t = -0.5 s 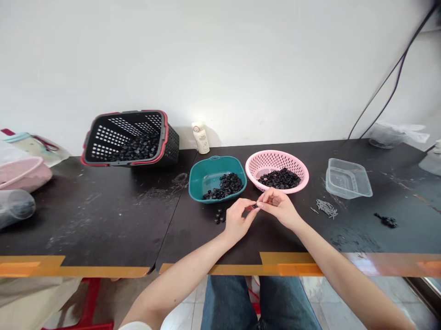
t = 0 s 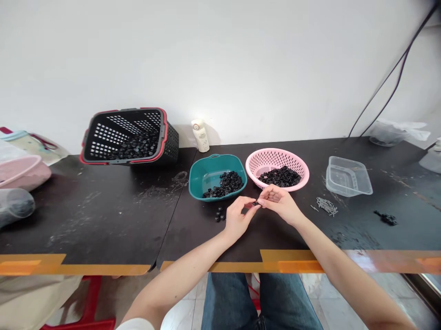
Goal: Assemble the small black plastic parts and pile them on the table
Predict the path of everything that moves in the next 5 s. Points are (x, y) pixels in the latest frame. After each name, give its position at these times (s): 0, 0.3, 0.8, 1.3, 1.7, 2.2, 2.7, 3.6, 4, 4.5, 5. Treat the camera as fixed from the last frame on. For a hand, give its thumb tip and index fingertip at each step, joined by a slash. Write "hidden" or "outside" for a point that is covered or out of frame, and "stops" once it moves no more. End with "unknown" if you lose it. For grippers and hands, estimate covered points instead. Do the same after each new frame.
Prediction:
small black plastic part: (256, 203) (257, 202) (264, 174) hidden hidden hidden hidden hidden hidden hidden hidden
small black plastic part: hidden hidden hidden hidden (261, 170) (255, 199) (258, 194) (255, 197) stops
left hand: (258, 207)/(256, 202) (258, 207)/(256, 201) (259, 204)/(261, 202) (260, 204)/(262, 202) (259, 204)/(260, 201) (255, 206)/(254, 199) (254, 205)/(251, 198) (255, 203)/(252, 199) (255, 203)/(252, 199) (256, 204)/(253, 193) (254, 204)/(254, 196)
right hand: (259, 203)/(262, 198) (261, 203)/(259, 202) (266, 172)/(265, 172) (264, 175)/(257, 174) (263, 174)/(260, 172) (255, 202)/(249, 196) (260, 194)/(255, 191) (259, 196)/(255, 193) (257, 198)/(255, 195) stops

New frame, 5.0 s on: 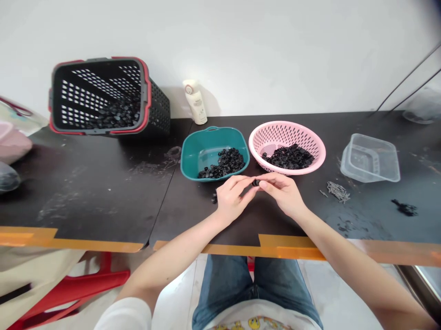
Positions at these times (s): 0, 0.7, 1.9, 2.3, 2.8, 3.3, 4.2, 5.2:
small black plastic part: (256, 182) (256, 184) (258, 188) (257, 187) (252, 191) hidden hidden hidden
left hand: (255, 189)/(256, 180) (256, 190)/(256, 181) (259, 194)/(259, 186) (260, 192)/(258, 184) (260, 195)/(259, 187) (259, 189)/(259, 178) (217, 211)/(215, 207) (210, 162)/(209, 161)
right hand: (260, 185)/(258, 179) (261, 188)/(259, 179) (262, 189)/(266, 183) (262, 187)/(276, 188) (257, 193)/(272, 193) (260, 185)/(262, 181) (248, 196)/(249, 194) (248, 196)/(249, 195)

